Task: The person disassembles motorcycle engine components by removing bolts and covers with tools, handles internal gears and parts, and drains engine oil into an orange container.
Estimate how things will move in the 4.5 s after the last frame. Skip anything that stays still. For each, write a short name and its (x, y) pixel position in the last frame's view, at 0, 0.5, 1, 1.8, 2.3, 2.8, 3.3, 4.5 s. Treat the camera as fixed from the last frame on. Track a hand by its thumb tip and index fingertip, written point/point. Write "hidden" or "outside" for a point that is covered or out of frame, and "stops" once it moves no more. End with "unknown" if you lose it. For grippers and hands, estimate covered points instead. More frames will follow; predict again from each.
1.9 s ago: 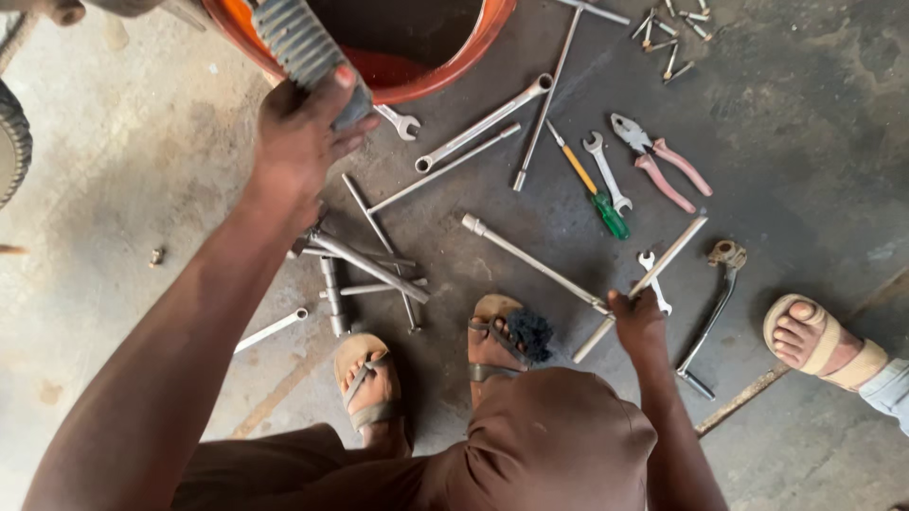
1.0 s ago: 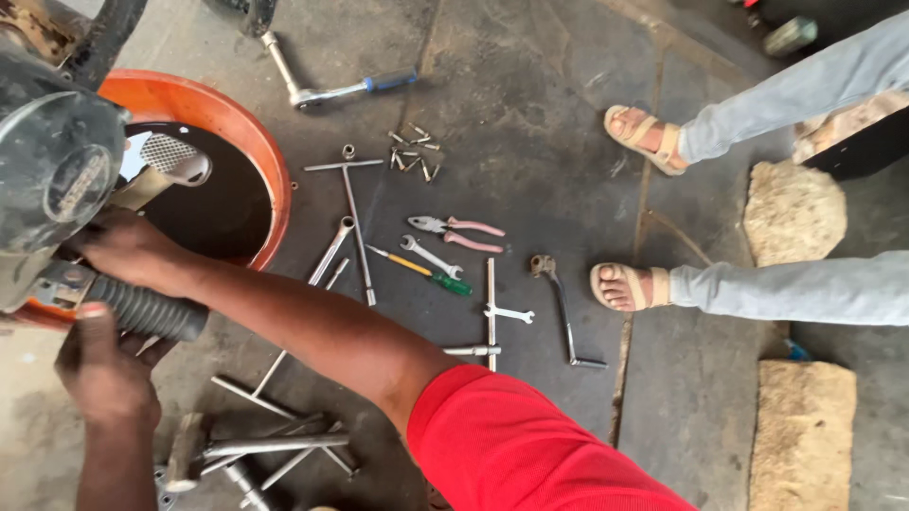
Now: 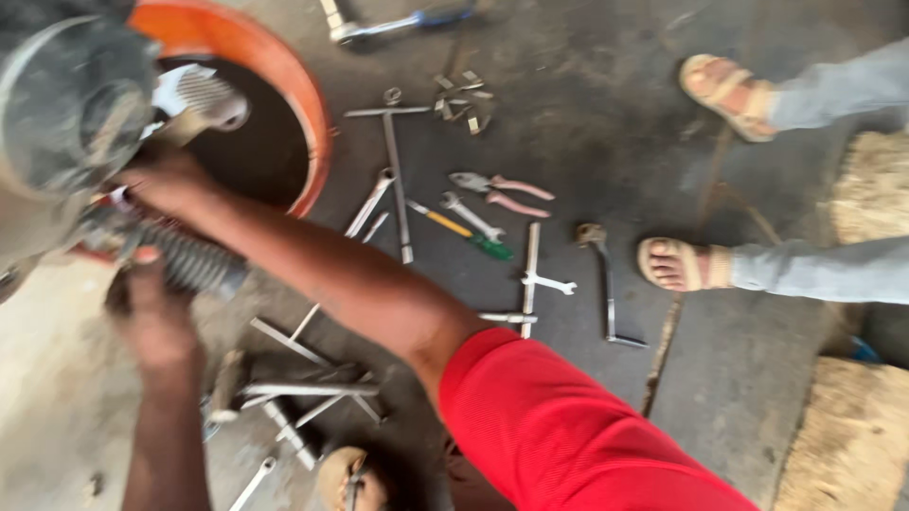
ribbed rubber footpeg with metal bracket: (173, 255) (171, 254) (192, 231) (162, 230) (177, 230) (196, 213) (135, 266) (134, 260)
left hand: (138, 252)/(137, 231) (146, 251)/(127, 226) (159, 224)/(172, 220) (135, 219)/(161, 219) (137, 217)/(167, 212) (87, 208)/(101, 197) outside/(16, 220) (14, 244)/(21, 210)
right hand: (87, 174)/(84, 175) (90, 172)/(91, 170) (146, 141)/(151, 120) (228, 227)/(238, 212) (233, 220)/(245, 234) (219, 269)/(226, 248) (169, 320)/(186, 302) (173, 318)/(189, 286)

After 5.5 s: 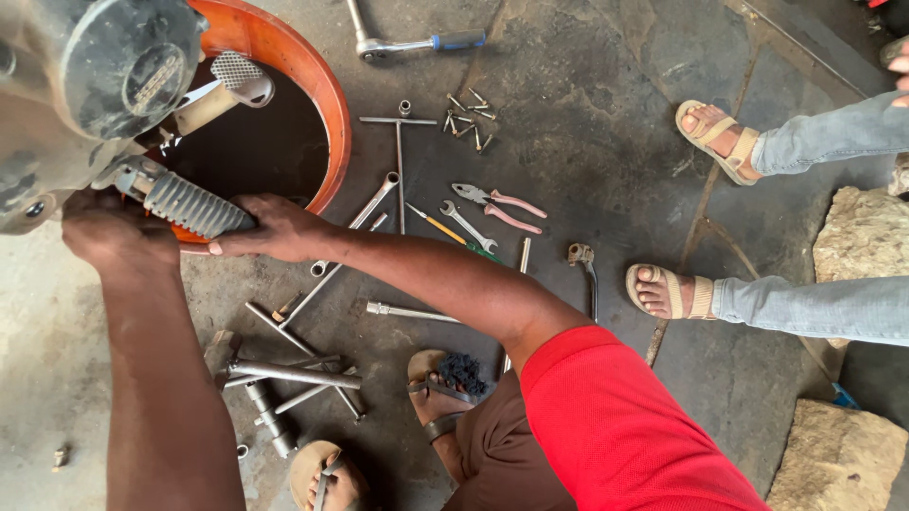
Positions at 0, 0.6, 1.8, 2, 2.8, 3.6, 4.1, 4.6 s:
ribbed rubber footpeg with metal bracket: (185, 202) (181, 201) (192, 197) (201, 206) (191, 202) (182, 223) (166, 230) (163, 230)
left hand: (64, 187)/(93, 151) (66, 170)/(91, 145) (79, 178)/(99, 146) (91, 182)/(112, 154) (80, 187)/(98, 149) (63, 196)/(82, 161) (54, 201)/(81, 170) (67, 220)/(85, 197)
right hand: (212, 252)/(225, 225) (212, 250)/(222, 225) (223, 247)/(232, 234) (229, 254)/(242, 239) (220, 250)/(236, 240) (209, 271)/(216, 254) (196, 274)/(207, 252) (193, 271)/(202, 258)

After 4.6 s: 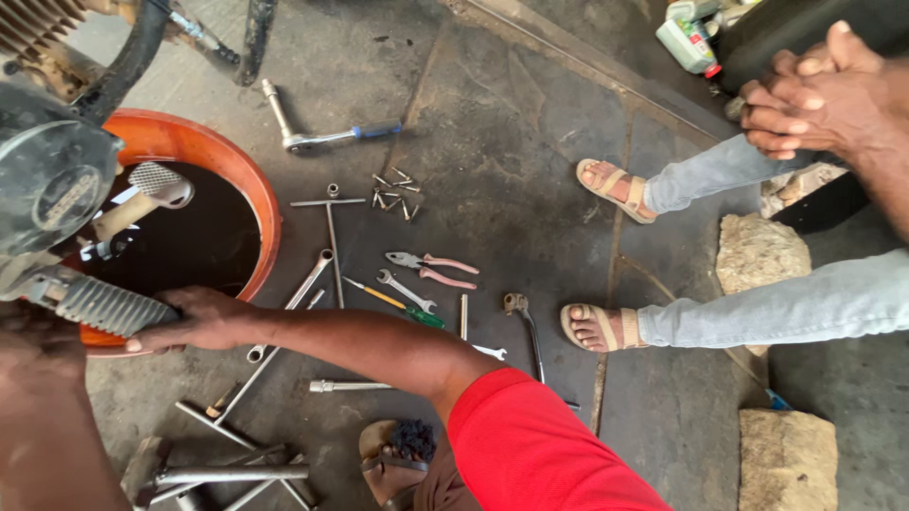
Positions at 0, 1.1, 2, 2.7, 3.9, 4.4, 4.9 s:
ribbed rubber footpeg with metal bracket: (104, 305) (99, 316) (131, 263) (146, 254) (160, 244) (172, 246) (100, 286)
left hand: outside/(16, 278) outside (25, 245)/(38, 225) (30, 241)/(51, 234) (47, 237)/(78, 212) (50, 249)/(62, 238) outside/(23, 248)
right hand: (135, 346)/(146, 331) (132, 359)/(146, 344) (162, 309)/(161, 300) (170, 302)/(177, 293) (186, 291)/(185, 279) (199, 288)/(202, 280) (134, 330)/(143, 314)

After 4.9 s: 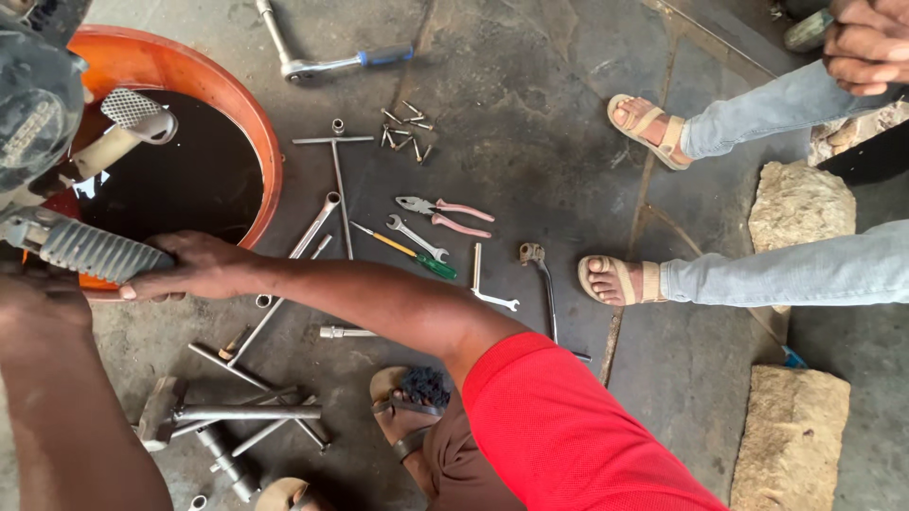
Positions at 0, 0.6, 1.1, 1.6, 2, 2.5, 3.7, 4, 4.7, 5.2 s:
ribbed rubber footpeg with metal bracket: (91, 250) (115, 225) (124, 223) (115, 222) (115, 228) (155, 236) (201, 283) (219, 314) stops
gray metal engine clutch cover: (26, 121) (26, 121) (26, 121) (26, 121) (26, 121) (26, 121) (26, 121) (26, 121) outside outside
left hand: outside/(9, 210) (1, 206)/(17, 181) (18, 203)/(53, 190) (8, 203)/(47, 181) (12, 200)/(46, 177) (66, 221)/(104, 221) (156, 300)/(146, 292) (95, 263)/(46, 266) outside (14, 247)/outside
right hand: (126, 295)/(137, 278) (160, 264)/(158, 254) (170, 254)/(178, 248) (169, 251)/(171, 244) (174, 257)/(175, 249) (214, 254)/(214, 253) (256, 298)/(269, 285) (261, 272)/(275, 260) outside outside

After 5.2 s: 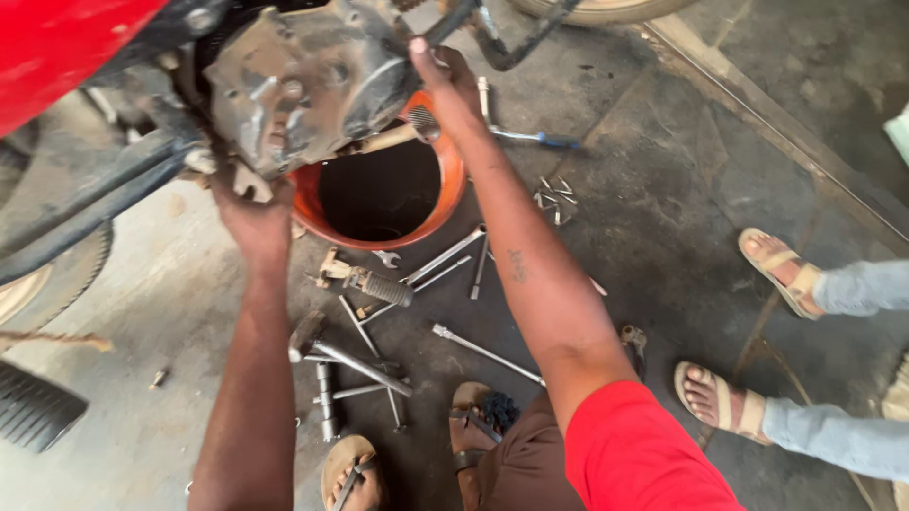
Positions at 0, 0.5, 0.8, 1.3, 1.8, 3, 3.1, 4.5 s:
gray metal engine clutch cover: (305, 85) (300, 92) (310, 94) (316, 88) (336, 93) (325, 82) (329, 84) (329, 68)
left hand: (286, 182)/(219, 155) (269, 200)/(200, 161) (267, 201)/(207, 165) (269, 197)/(220, 163) (279, 177)/(240, 163) (288, 154)/(218, 115) (289, 156)/(222, 115) (260, 158)/(225, 127)
right hand: (413, 48)/(435, 47) (439, 65)/(506, 33) (431, 74)/(495, 45) (400, 74)/(460, 42) (437, 64)/(514, 56) unknown

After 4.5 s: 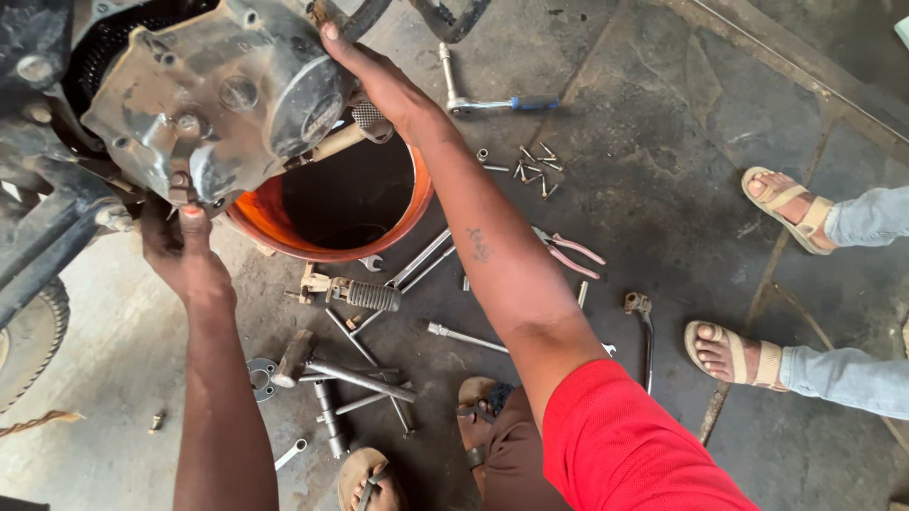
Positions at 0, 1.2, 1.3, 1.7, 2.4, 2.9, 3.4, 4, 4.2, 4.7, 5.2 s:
gray metal engine clutch cover: (220, 102) (236, 120) (242, 122) (281, 147) (315, 152) (361, 153) (392, 184) (296, 345) (238, 400) (215, 447) (194, 452)
left hand: (197, 208)/(158, 180) (246, 225)/(196, 202) (254, 230)/(212, 211) (258, 232)/(212, 204) (274, 219)/(195, 180) (316, 242)/(244, 197) (329, 248)/(252, 207) (215, 389)/(221, 344) (146, 449)/(169, 406) (137, 505)/(159, 474) (220, 499)/(205, 480)
right hand: (338, 42)/(335, 39) (325, 37)/(321, 34) (330, 43)/(327, 46) (372, 40)/(354, 50) (409, 31)/(366, 49) (466, 50)/(419, 69) (513, 101)/(456, 116) (385, 303)/(371, 300) (286, 342)/(299, 328) (251, 375)/(275, 363) (417, 397)/(405, 366)

